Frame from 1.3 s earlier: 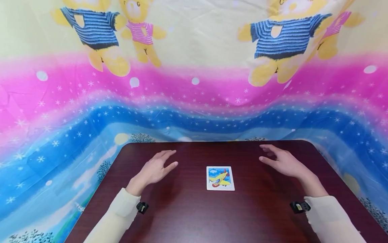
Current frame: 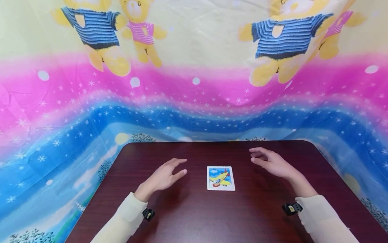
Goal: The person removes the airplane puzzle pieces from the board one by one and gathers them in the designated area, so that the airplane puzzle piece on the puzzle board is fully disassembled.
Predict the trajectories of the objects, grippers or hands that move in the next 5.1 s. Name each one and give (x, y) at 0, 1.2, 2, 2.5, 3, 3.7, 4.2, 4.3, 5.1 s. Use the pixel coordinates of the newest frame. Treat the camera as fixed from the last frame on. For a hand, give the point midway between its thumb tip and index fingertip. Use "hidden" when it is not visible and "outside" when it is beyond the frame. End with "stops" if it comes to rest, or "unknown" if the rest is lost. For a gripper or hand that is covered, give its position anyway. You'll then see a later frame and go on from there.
left hand: (188, 166) (198, 178) (205, 184) (208, 186) (212, 189) (213, 193) stops
right hand: (253, 156) (245, 160) (238, 163) (235, 164) (229, 165) (223, 166) (219, 166) stops

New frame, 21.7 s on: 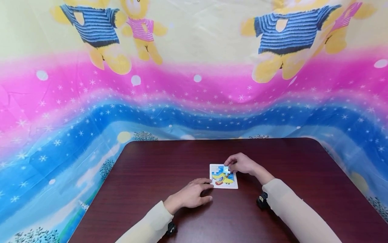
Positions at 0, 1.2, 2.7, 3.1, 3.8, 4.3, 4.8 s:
blue puzzle piece with white cloud: (227, 169) (241, 167) (241, 168) (241, 170) (241, 170) (241, 170) hidden
right hand: (230, 168) (244, 164) (243, 163) (238, 162) (231, 163) (225, 165) (220, 166)

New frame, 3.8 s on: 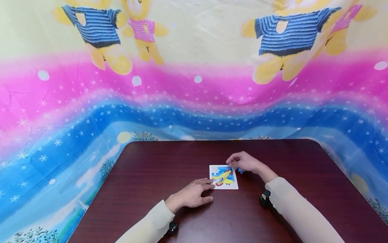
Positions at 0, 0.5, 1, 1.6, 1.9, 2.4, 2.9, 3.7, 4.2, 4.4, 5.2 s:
right hand: (231, 164) (225, 166) (220, 167) (218, 168) (218, 168) (219, 168) (219, 168) (220, 166) stops

